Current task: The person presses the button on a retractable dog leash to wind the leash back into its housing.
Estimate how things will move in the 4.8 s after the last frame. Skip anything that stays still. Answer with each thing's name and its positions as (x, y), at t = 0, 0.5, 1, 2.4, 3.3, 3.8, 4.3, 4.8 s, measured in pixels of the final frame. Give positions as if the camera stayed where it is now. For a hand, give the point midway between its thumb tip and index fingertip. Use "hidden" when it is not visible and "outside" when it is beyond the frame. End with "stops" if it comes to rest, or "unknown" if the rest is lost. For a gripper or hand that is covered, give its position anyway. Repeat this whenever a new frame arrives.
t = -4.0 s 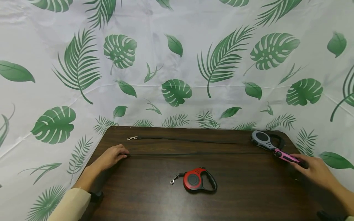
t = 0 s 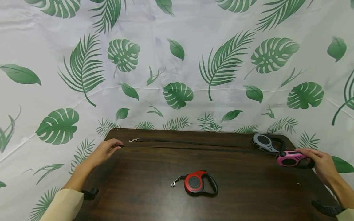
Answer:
pink retractable dog leash: (294, 160) (289, 160) (283, 159) (264, 156) (253, 154) (247, 153) (243, 153) (239, 154)
left hand: (124, 146) (123, 147) (125, 148) (135, 147) (139, 148) (142, 148) (145, 148) (148, 148)
right hand: (299, 150) (294, 151) (287, 150) (270, 148) (259, 146) (254, 145) (250, 146) (246, 146)

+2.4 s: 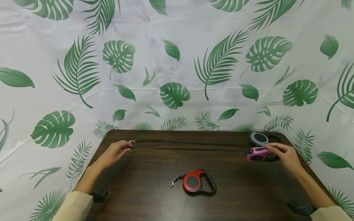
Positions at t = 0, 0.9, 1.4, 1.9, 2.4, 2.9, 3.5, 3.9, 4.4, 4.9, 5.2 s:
pink retractable dog leash: (261, 154) (249, 152) (244, 151) (241, 151) (236, 152) (232, 152) (228, 153) (226, 153) (223, 154) (220, 153) (217, 154)
left hand: (133, 148) (137, 149) (140, 149) (142, 149) (146, 149) (148, 149) (151, 149) (155, 150) (159, 150) (165, 150) (168, 151)
right hand: (267, 146) (256, 144) (251, 143) (247, 144) (243, 145) (239, 147) (234, 148) (231, 148) (228, 148) (225, 148) (223, 148)

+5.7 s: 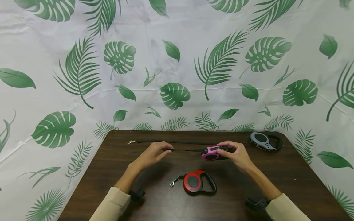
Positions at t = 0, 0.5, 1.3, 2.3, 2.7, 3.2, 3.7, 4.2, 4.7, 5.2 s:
pink retractable dog leash: (214, 153) (209, 153) (204, 154) (201, 155) (200, 155) (196, 155) (192, 157) (191, 157) (191, 160) (191, 161)
left hand: (174, 151) (178, 153) (184, 155) (189, 156) (191, 156) (189, 155) (186, 155) (184, 157) (184, 160) (182, 159)
right hand: (219, 148) (214, 149) (208, 150) (205, 150) (205, 149) (200, 149) (196, 150) (195, 151) (195, 154) (196, 154)

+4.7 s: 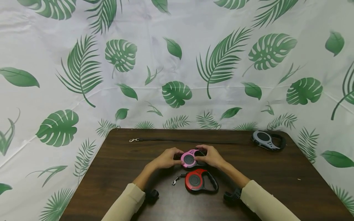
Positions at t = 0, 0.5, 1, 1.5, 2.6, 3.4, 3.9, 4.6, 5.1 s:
left hand: (185, 158) (184, 157) (172, 151) (158, 147) (141, 142) (141, 141) (141, 141) (143, 142) (143, 143)
right hand: (197, 152) (198, 153) (207, 150) (221, 148) (258, 146) (272, 147) stops

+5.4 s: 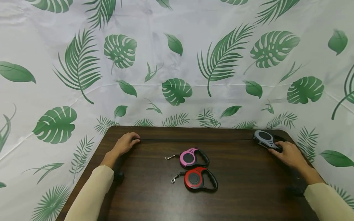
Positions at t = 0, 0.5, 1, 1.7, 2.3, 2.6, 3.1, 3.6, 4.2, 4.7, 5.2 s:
gray retractable dog leash: (269, 140) (270, 139) (271, 140) (270, 142) (271, 145) (273, 147) (275, 147) (275, 147) (274, 145) (272, 146) (269, 146)
left hand: (141, 140) (139, 138) (137, 137) (132, 134) (126, 134) (125, 135) stops
right hand: (274, 147) (275, 143) (275, 142) (273, 139) (274, 141) (277, 138) (280, 138) (281, 138) (280, 137) (279, 137) (275, 136)

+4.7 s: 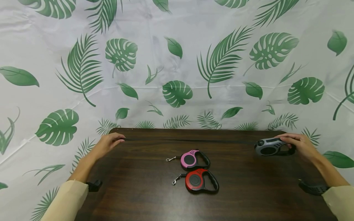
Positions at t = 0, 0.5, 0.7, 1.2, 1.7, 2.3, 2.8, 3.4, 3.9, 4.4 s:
gray retractable dog leash: (273, 147) (270, 147) (269, 147) (264, 147) (260, 147) (255, 147) (251, 148) (245, 148) (243, 148) (239, 149)
left hand: (126, 139) (127, 139) (127, 139) (130, 140) (132, 141) (135, 141) (138, 141) (141, 142) (143, 143) (146, 144)
right hand: (280, 138) (277, 137) (275, 138) (270, 137) (266, 137) (262, 138) (258, 139) (252, 140) (248, 142) (245, 143)

